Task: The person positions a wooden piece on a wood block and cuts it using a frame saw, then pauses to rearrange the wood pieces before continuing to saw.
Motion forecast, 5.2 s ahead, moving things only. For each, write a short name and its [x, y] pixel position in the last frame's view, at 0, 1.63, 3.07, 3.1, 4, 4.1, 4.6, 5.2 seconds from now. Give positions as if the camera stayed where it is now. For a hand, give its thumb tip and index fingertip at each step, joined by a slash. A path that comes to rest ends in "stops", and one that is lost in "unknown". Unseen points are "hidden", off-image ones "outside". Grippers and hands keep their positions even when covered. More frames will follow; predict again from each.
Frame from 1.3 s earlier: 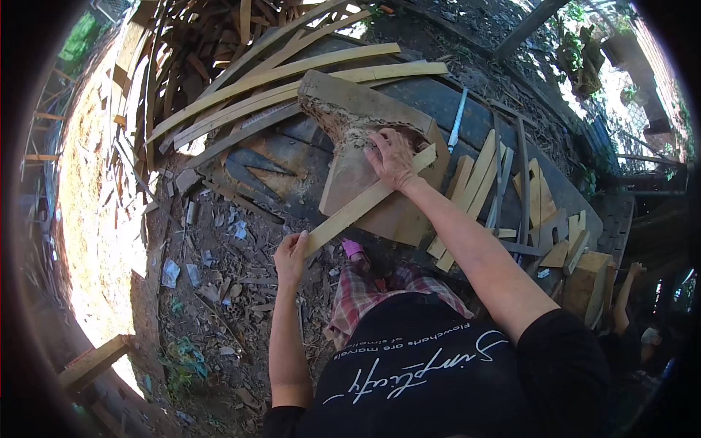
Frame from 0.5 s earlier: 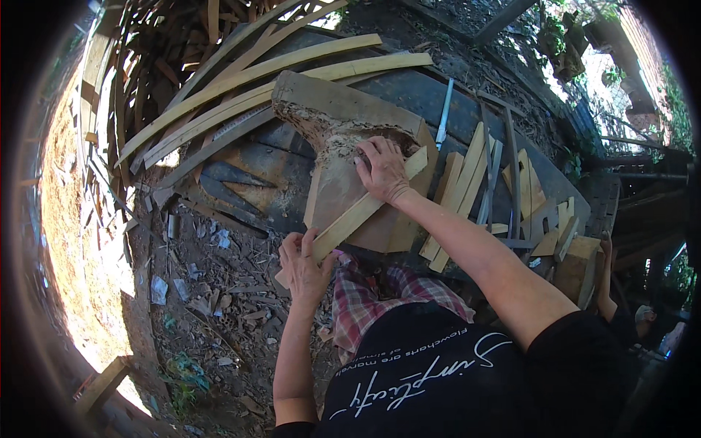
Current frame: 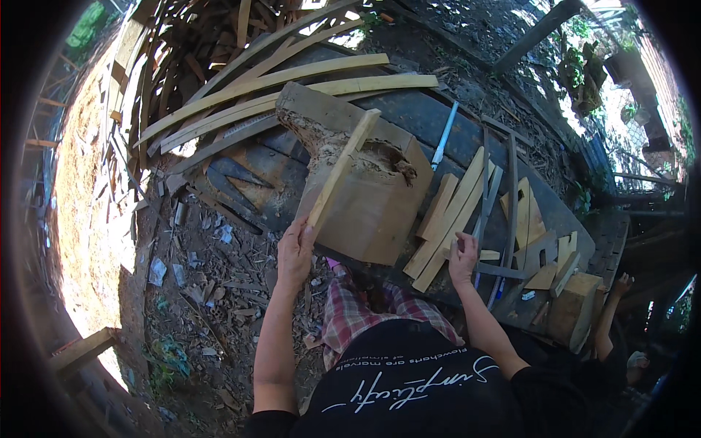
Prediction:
long pale wooden slat with angled tip: [342, 170] [317, 176] [303, 204] [303, 204] [299, 201] [299, 202] [305, 202] [305, 200]
wooden frame saw: [509, 199] [534, 187] [351, 151] [352, 151] [344, 173] [352, 182] [349, 150] [376, 159]
left hand: [313, 228]/[309, 215] [327, 178]/[311, 166] [298, 171]/[293, 176] [298, 171]/[293, 175] [287, 168]/[287, 174] [287, 168]/[287, 174] [302, 168]/[301, 172] [302, 166]/[301, 170]
right hand: [454, 242]/[458, 236] [566, 246]/[559, 238] [488, 230]/[472, 199] [488, 233]/[472, 201] [435, 232]/[438, 217] [459, 247]/[457, 229] [457, 239]/[454, 225] [504, 260]/[490, 245]

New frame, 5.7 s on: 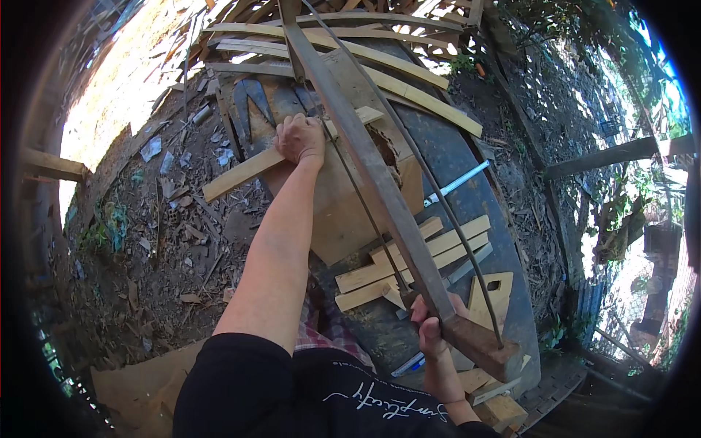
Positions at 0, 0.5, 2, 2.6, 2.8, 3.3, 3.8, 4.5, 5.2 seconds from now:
wooden frame saw: [369, 159] [363, 153] [340, 96] [346, 109] [359, 132] [372, 134] [378, 138] [353, 147] [320, 114]
right hand: [424, 325]/[423, 300] [423, 318]/[425, 294] [361, 201]/[362, 202] [374, 230]/[378, 230] [388, 272]/[388, 261] [407, 280]/[404, 287] [409, 289]/[402, 292] [399, 282]/[398, 277] [368, 230]/[376, 233]

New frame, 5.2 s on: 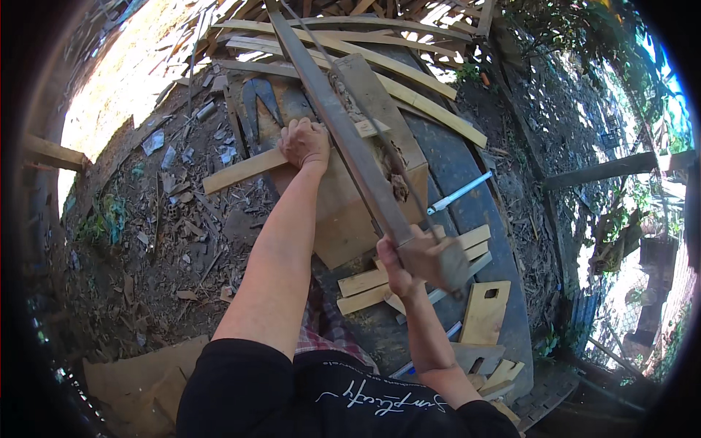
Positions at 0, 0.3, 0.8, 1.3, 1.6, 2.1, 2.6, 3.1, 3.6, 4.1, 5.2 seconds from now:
wooden frame saw: [335, 120] [367, 116] [369, 145] [360, 127] [342, 104] [353, 117] [375, 133] [362, 138] [368, 138] [363, 130] [383, 116]
left hand: [312, 126]/[310, 128] [317, 126]/[315, 129] [320, 124]/[317, 127] [321, 125]/[317, 128] [319, 127]/[315, 129] [318, 126]/[314, 128] [323, 126]/[319, 128] [321, 127]/[318, 129] [323, 124]/[321, 128] [320, 121]/[317, 123] [326, 118]/[323, 121]
right hand: [377, 237]/[385, 240] [396, 252]/[390, 261] [399, 299]/[398, 302] [387, 267]/[389, 273] [368, 216]/[370, 226] [381, 235]/[383, 241] [400, 282]/[400, 287] [392, 282]/[389, 280] [396, 282]/[395, 288] [380, 245]/[381, 252] [392, 254]/[388, 262]

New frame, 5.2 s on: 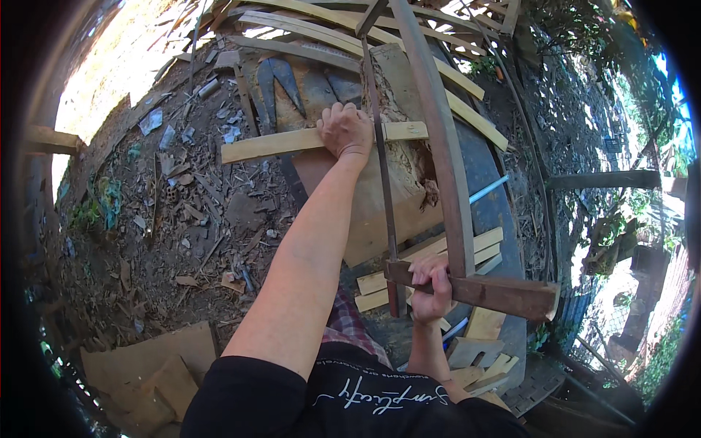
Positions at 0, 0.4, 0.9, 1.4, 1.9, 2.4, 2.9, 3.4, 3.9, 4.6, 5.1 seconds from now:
wooden frame saw: [437, 126] [419, 136] [393, 146] [390, 114] [402, 131] [399, 110] [397, 111] [406, 101] [401, 95] [402, 92] [396, 98]
left hand: [357, 110]/[353, 113] [363, 110]/[356, 116] [343, 115]/[336, 124] [350, 117]/[344, 122] [344, 113]/[338, 119] [346, 111]/[339, 116] [345, 109]/[340, 115] [351, 112]/[347, 117] stops
right hand: [438, 272]/[431, 278] [428, 286]/[423, 285] [419, 290]/[423, 289] [398, 241]/[407, 246] [428, 268]/[431, 270] [414, 234]/[418, 239] [415, 234]/[417, 240] [413, 221]/[413, 231] [409, 209]/[408, 214] [405, 196]/[402, 208] [391, 196]/[394, 202]

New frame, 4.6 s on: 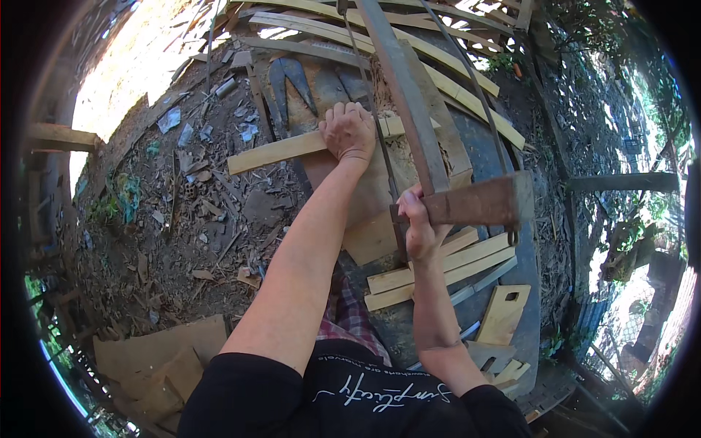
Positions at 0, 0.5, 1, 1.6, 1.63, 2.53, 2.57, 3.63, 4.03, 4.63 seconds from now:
wooden frame saw: [405, 88] [400, 94] [408, 88] [424, 128] [439, 130] [556, 288] [557, 288] [548, 296] [547, 306] [544, 300]
left hand: [361, 108]/[358, 113] [360, 105]/[357, 111] [362, 105]/[358, 111] [360, 98]/[355, 104] [358, 97]/[353, 104] [427, 246]/[421, 243] [433, 261]/[428, 256] [531, 398]/[559, 395] unknown
right hand: [410, 194]/[407, 207] [395, 194]/[399, 201] [407, 187]/[405, 194] [447, 260]/[449, 257] [452, 268]/[452, 266] [521, 364]/[516, 362] [522, 365]/[517, 363] [513, 369]/[503, 373] [514, 369]/[505, 372] [506, 367]/[497, 371]

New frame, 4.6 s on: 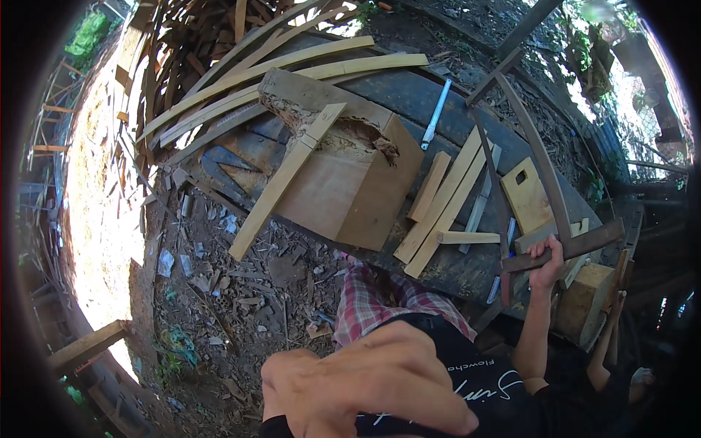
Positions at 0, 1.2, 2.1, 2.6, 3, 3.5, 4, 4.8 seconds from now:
wooden frame saw: [537, 159] [537, 162] [528, 150] [527, 154] [526, 155] [532, 157] [544, 161] [554, 169]
short pale wooden stick: [469, 238] [469, 238] [469, 238] [469, 238] [469, 238] [469, 238] [471, 237] [477, 222]
right hand: [553, 236]/[548, 245] [548, 232]/[542, 241] [543, 232]/[538, 241] [543, 235]/[537, 242] [538, 239]/[534, 244] [546, 242]/[542, 244] [560, 240]/[557, 240] [569, 239]/[565, 242]

